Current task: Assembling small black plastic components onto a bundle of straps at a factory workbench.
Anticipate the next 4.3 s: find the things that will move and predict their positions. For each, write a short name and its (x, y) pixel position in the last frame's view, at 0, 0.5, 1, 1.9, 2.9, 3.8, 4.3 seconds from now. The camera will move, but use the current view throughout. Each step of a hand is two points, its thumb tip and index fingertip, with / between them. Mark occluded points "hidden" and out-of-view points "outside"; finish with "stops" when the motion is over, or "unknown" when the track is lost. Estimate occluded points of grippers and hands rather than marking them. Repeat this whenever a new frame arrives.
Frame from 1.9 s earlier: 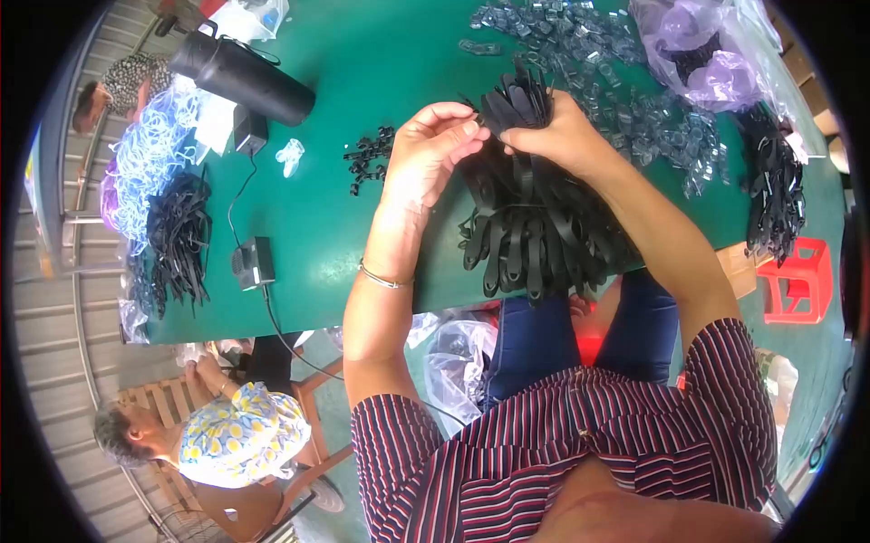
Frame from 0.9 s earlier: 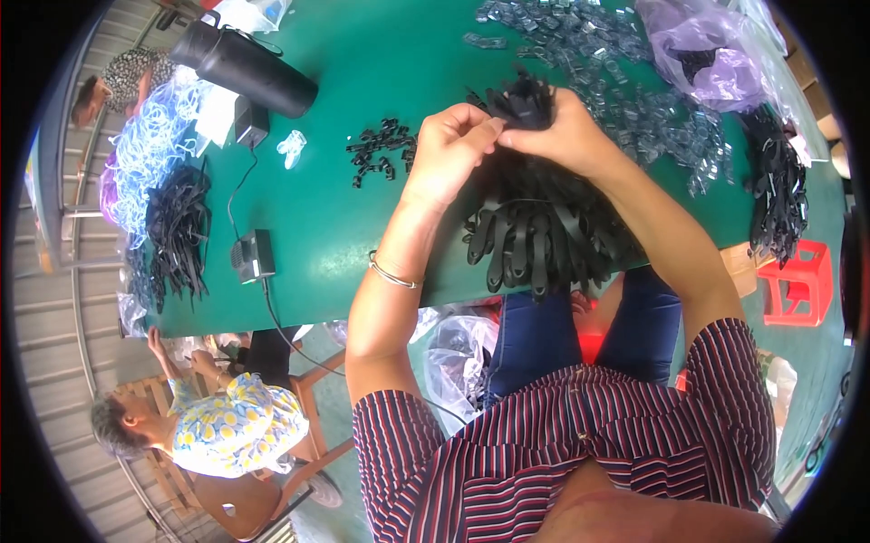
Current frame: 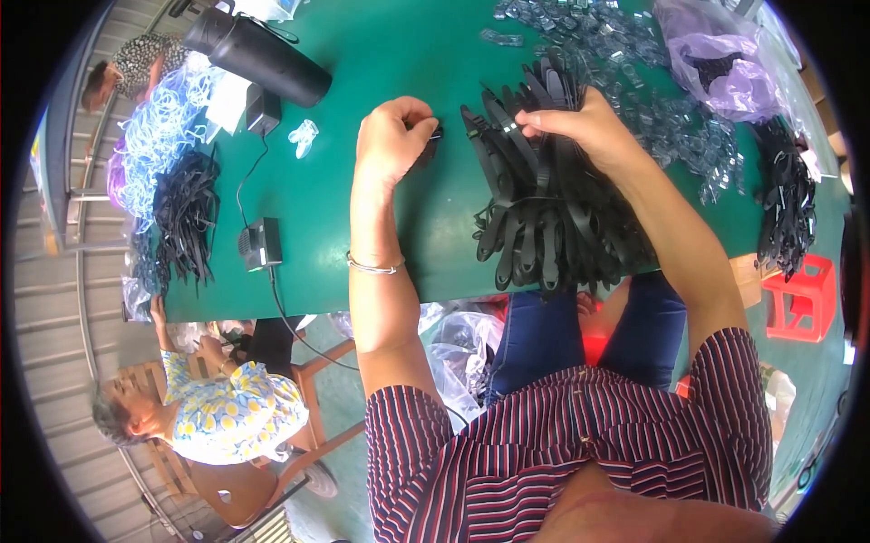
small black plastic clip: hidden hidden hidden (454, 128) (509, 118) hidden hidden
left hand: (432, 123)/(427, 118) (444, 138)/(439, 127) (449, 120)/(446, 112) (447, 137)/(441, 127) (507, 119)/(502, 109) (490, 103)/(494, 114) (476, 107)/(474, 112)

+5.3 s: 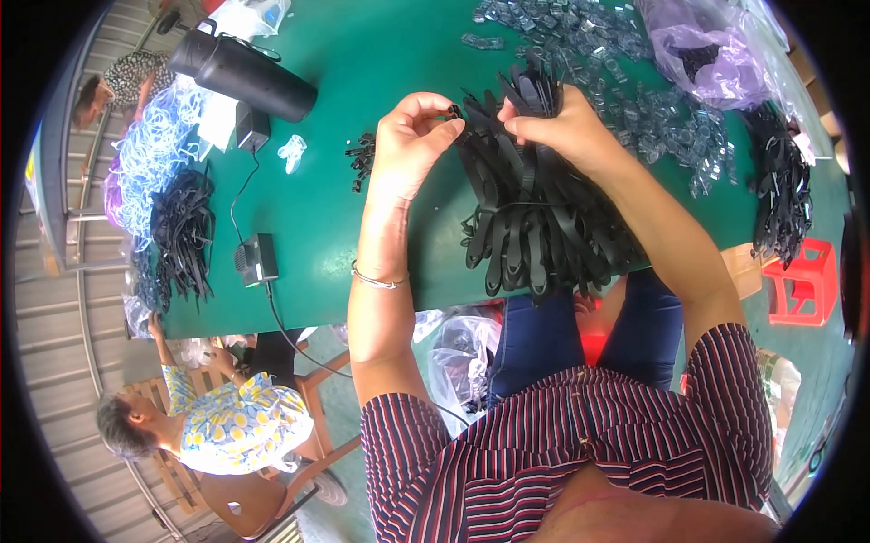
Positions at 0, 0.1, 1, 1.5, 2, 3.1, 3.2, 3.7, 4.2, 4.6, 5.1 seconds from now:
small black plastic clip: (454, 111) (460, 113) (475, 112) (484, 120) (492, 129) hidden hidden hidden hidden hidden hidden
left hand: (458, 123)/(452, 106) (461, 124)/(456, 108) (474, 125)/(470, 106) (481, 132)/(486, 113) (486, 123)/(491, 128) (470, 111)/(471, 124) (475, 110)/(475, 121) (410, 126)/(406, 122) (409, 144)/(408, 133) (446, 120)/(444, 110) (462, 116)/(445, 102)

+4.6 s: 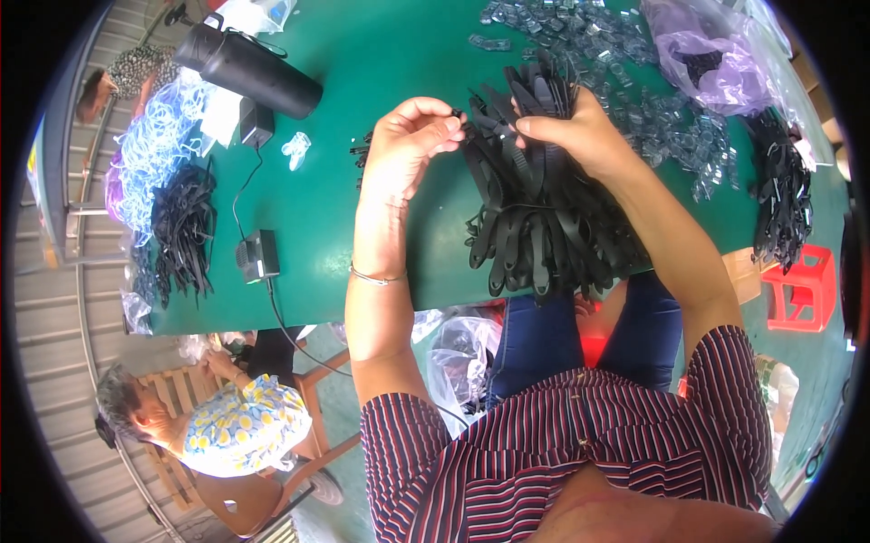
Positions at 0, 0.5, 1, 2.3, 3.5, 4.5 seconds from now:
small black plastic clip: (458, 117) (465, 108) (475, 112) hidden (484, 121) hidden
left hand: (453, 120)/(450, 110) (468, 116)/(452, 102) (466, 118)/(465, 104) (475, 124)/(482, 99) (477, 113)/(484, 119) (489, 128)/(492, 142)
right hand: (522, 125)/(518, 106) (517, 125)/(517, 113) (517, 125)/(517, 114) (519, 124)/(516, 113) (518, 124)/(517, 112) (510, 145)/(501, 101)

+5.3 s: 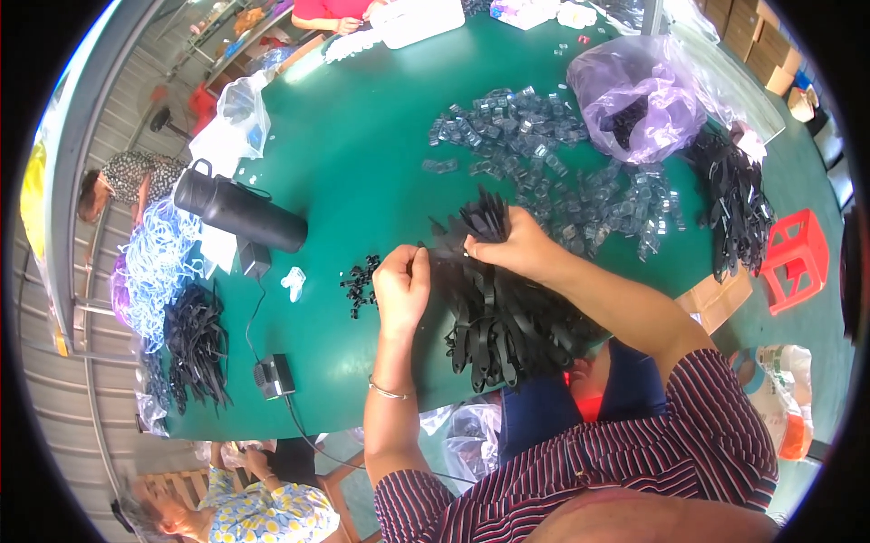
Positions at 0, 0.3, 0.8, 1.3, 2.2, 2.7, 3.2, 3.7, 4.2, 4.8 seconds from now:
small black plastic clip: hidden hidden hidden hidden (409, 269) (412, 267) (451, 248) (461, 250) hidden hidden
left hand: (423, 251)/(423, 261) (420, 251)/(413, 251) (399, 275)/(391, 268) (405, 283)/(401, 277) (410, 278)/(411, 263) (412, 275)/(407, 264) (452, 257)/(446, 246) (449, 255)/(451, 250) (454, 262)/(464, 249) (461, 252)/(466, 266)

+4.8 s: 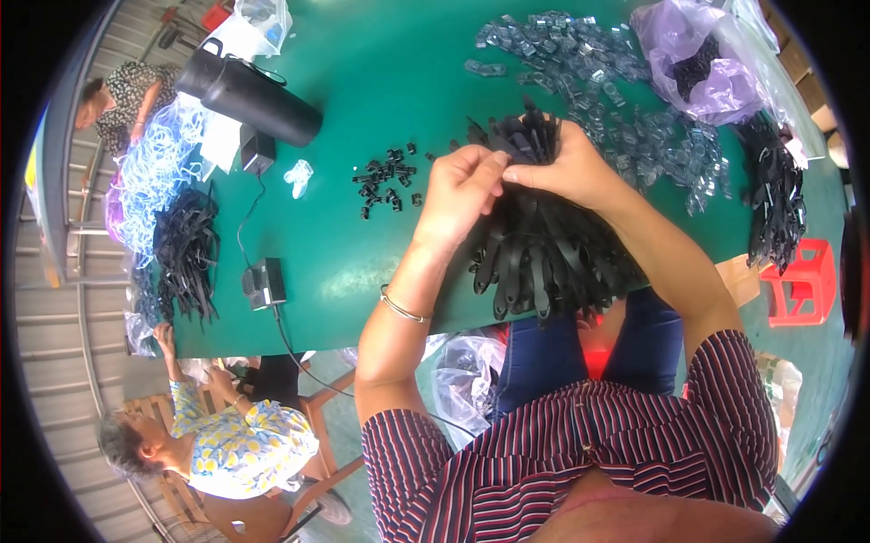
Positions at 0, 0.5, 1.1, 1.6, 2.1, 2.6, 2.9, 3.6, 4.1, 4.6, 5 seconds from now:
left hand: (503, 155)/(505, 172) (477, 145)/(479, 155) (432, 161)/(425, 153) (433, 169)/(424, 143) (427, 158)/(423, 144) (469, 151)/(473, 138) (474, 147)/(478, 133) (477, 146)/(484, 134) (490, 162)/(484, 167) (481, 146)/(483, 161) (431, 137)/(421, 129)
right hand: (513, 170)/(508, 132) (522, 148)/(518, 134) (513, 152)/(508, 138) (501, 162)/(494, 136) (498, 159)/(489, 138) (516, 158)/(508, 139) (519, 159)/(514, 142) (517, 166)/(511, 148) (515, 172)/(507, 142) (517, 167)/(511, 144) (523, 153)/(519, 133)

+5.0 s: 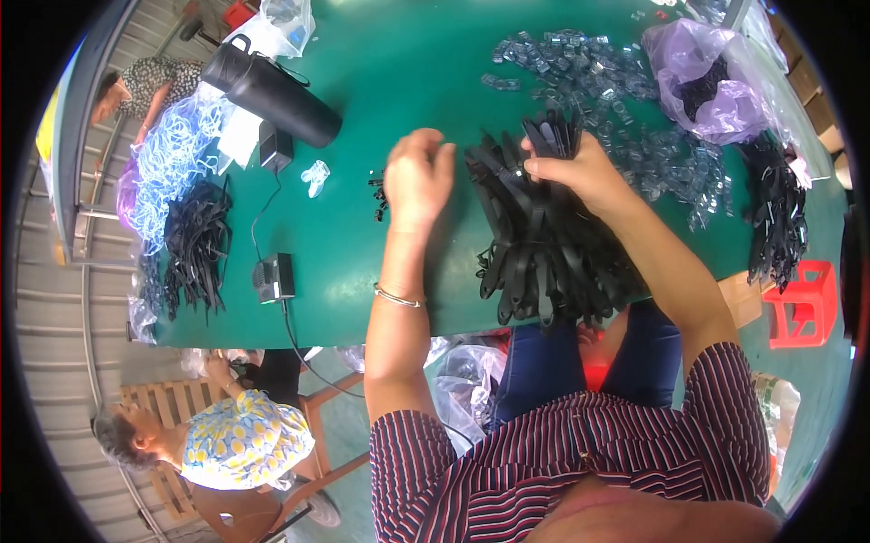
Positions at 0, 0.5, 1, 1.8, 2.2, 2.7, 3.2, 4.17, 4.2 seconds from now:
small black plastic clip: hidden hidden (482, 148) (483, 148) (496, 159) hidden hidden hidden hidden
left hand: (446, 147)/(437, 139) (430, 161)/(425, 156) (481, 155)/(476, 145) (471, 145)/(482, 151) (487, 152)/(493, 157) (495, 166)/(498, 175) (511, 171)/(512, 182) (433, 182)/(430, 167) (433, 186)/(431, 170)
right hand: (533, 166)/(529, 147) (529, 170)/(526, 158) (529, 165)/(524, 149) (524, 173)/(524, 158) (526, 174)/(522, 161) (528, 179)/(519, 158) (522, 183)/(518, 157) (531, 163)/(525, 145) (531, 163)/(525, 145)

